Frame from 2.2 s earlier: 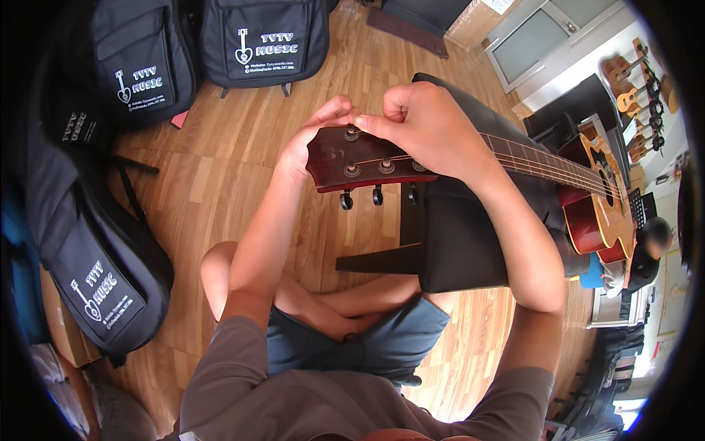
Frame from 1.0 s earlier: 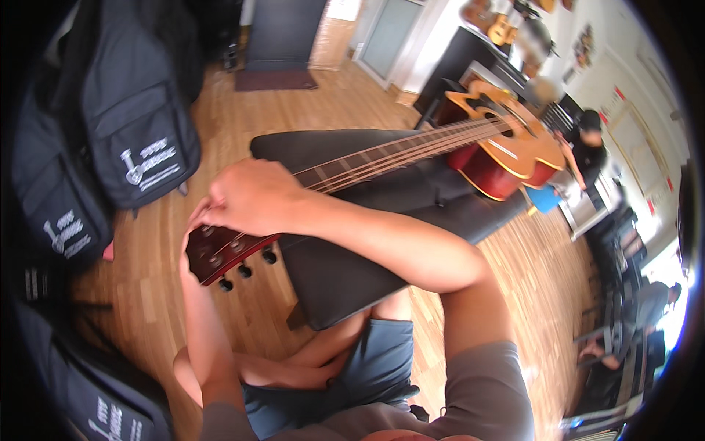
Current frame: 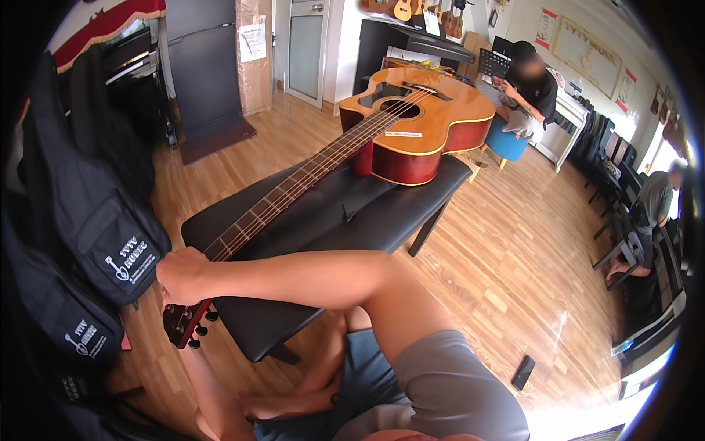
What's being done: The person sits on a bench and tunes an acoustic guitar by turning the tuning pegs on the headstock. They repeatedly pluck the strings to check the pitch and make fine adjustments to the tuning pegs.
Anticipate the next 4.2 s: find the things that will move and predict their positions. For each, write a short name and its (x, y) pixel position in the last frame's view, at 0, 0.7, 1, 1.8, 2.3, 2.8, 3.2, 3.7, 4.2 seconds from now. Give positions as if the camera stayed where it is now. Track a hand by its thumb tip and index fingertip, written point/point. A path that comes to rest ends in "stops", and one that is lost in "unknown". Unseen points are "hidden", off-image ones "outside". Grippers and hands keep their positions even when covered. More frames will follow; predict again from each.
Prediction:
acoustic guitar: (369, 129) (363, 134) (373, 125) (360, 130) (355, 137) (354, 139) (311, 169) (260, 199) (279, 185)
left hand: (168, 307)/(173, 294) (164, 286)/(180, 277) (147, 292)/(162, 281) (161, 304)/(175, 301) (173, 301)/(178, 301) (169, 295)/(175, 297) (176, 294)/(178, 286) (175, 310)/(178, 294) (177, 302)/(178, 289)

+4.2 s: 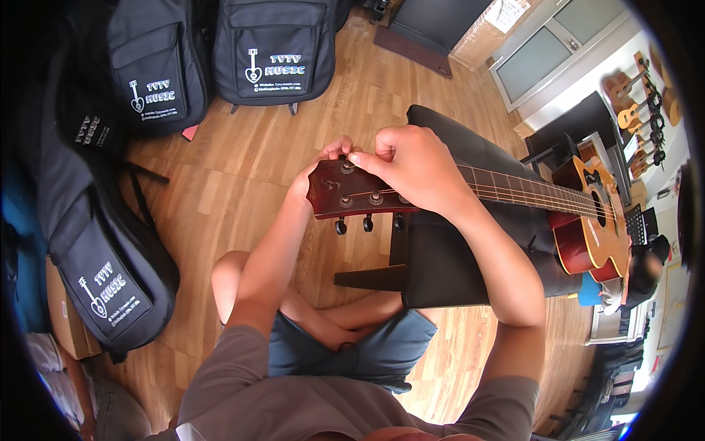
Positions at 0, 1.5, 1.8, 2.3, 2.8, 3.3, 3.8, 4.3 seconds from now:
acoustic guitar: (562, 200) (583, 200) (568, 205) (560, 199) (557, 200) (561, 201) (572, 201) (576, 204)
left hand: (337, 159)/(345, 147) (323, 148)/(333, 141) (327, 159)/(340, 149) (336, 152)/(341, 144) (339, 158)/(343, 148) (346, 148)/(353, 141) (339, 149)/(344, 143) (341, 158)/(347, 149)
right hand: (360, 160)/(387, 168) (355, 151)/(373, 154) (354, 160)/(377, 165) (363, 160)/(386, 165) (360, 159)/(385, 166) stops

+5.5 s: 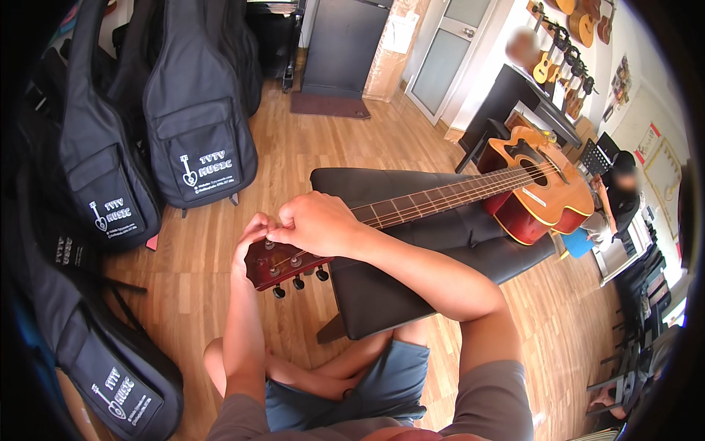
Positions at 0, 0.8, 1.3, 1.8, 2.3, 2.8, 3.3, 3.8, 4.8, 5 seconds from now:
acoustic guitar: (496, 183) (469, 193) (457, 194) (491, 186) (502, 183) (483, 188) (466, 191) stops
left hand: (265, 230)/(268, 224) (269, 233)/(276, 224) (278, 226)/(286, 217) (254, 240)/(271, 223) (256, 222)/(269, 213) (265, 230)/(275, 223) (270, 235)/(274, 224) (272, 230)/(277, 220) stops
right hand: (275, 235)/(298, 233) (281, 236)/(304, 233) (281, 236)/(307, 232) (276, 236)/(300, 232) (275, 239)/(280, 231) (277, 236)/(300, 233) stops

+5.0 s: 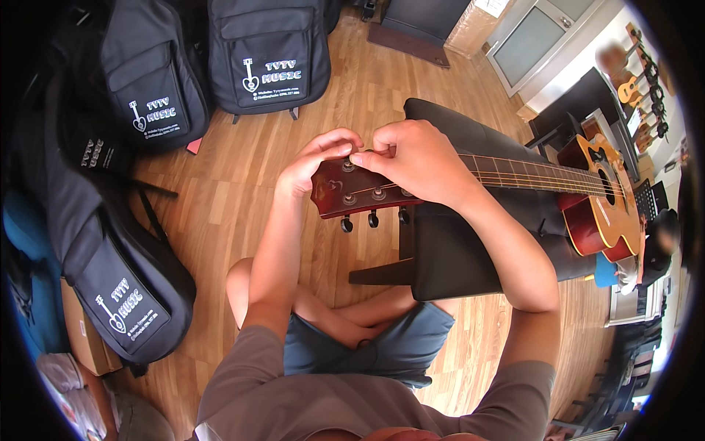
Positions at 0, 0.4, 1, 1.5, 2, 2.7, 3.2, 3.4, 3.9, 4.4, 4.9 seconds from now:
left hand: (348, 147)/(355, 143) (354, 149)/(358, 140) (333, 156)/(342, 150) (334, 151)/(347, 143) (344, 148)/(349, 142) (330, 139)/(332, 132) (348, 165)/(351, 151) (352, 167)/(354, 150) (348, 164)/(351, 154) (356, 169)/(359, 161) (359, 168)/(363, 162)
right hand: (360, 161)/(388, 165) (362, 160)/(391, 165) (360, 159)/(390, 164) (357, 158)/(388, 163) (358, 158)/(388, 162) (358, 160)/(386, 164) (364, 156)/(387, 164) (367, 147)/(391, 161) (372, 143)/(389, 161) (382, 119)/(399, 147) (421, 92)/(427, 112)

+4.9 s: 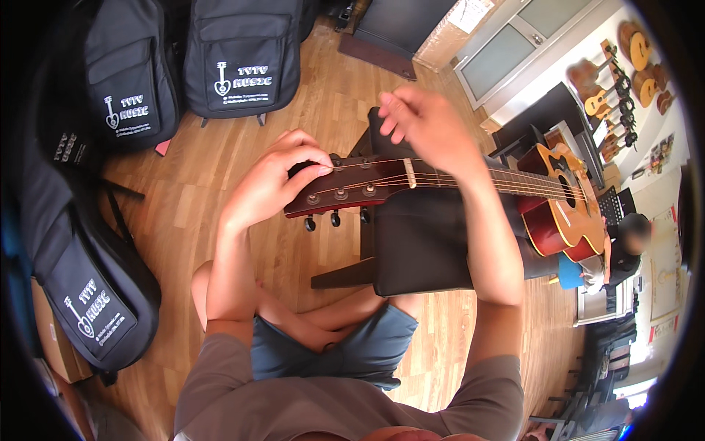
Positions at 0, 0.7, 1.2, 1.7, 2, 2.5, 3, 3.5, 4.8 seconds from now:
acoustic guitar: (531, 185) (554, 191) (551, 193) (550, 193) (552, 195) (551, 193) (550, 190) (563, 194) (548, 185)
left hand: (322, 169)/(326, 164) (330, 176)/(324, 164) (359, 170)/(353, 151) (389, 161)/(383, 153) (391, 165)/(386, 158) (336, 132)/(335, 128) (310, 168)/(309, 161) (313, 162)/(307, 159) (268, 148)/(279, 143)
right hand: (384, 100)/(389, 118) (435, 166)/(432, 159) (430, 164)/(434, 163) (425, 159)/(430, 158) (429, 167)/(432, 164) (431, 165)/(436, 163) (429, 166)/(432, 161) (420, 166)/(423, 158) (312, 172)/(317, 164)

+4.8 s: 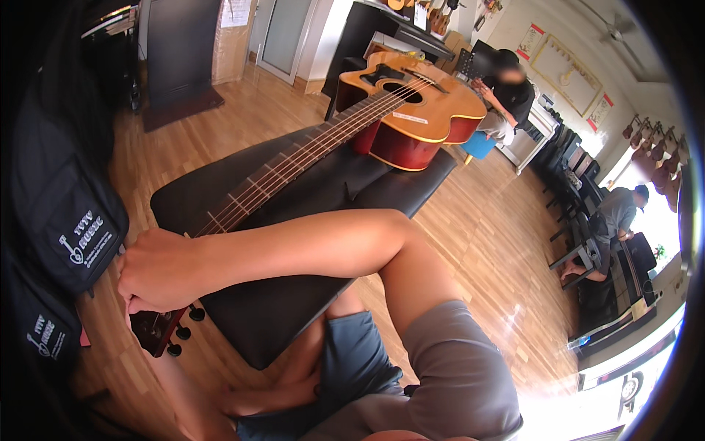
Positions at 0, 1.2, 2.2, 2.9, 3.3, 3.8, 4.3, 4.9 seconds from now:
acoustic guitar: (370, 110) (235, 203) (292, 154) (256, 181) (240, 198) (246, 195) (245, 192) (260, 183)
left hand: (126, 295)/(131, 281) (149, 277)/(155, 266) (146, 295)/(150, 283) (143, 287)/(145, 280) (146, 297)/(140, 286) (146, 286)/(148, 271) (141, 288)/(139, 278) (151, 291)/(149, 277)
right hand: (142, 311)/(143, 298) (149, 294)/(150, 285) (149, 297)/(150, 289) (140, 283)/(140, 278) (138, 279)/(135, 272) (142, 287)/(140, 278) (146, 296)/(142, 286) (151, 295)/(149, 287)

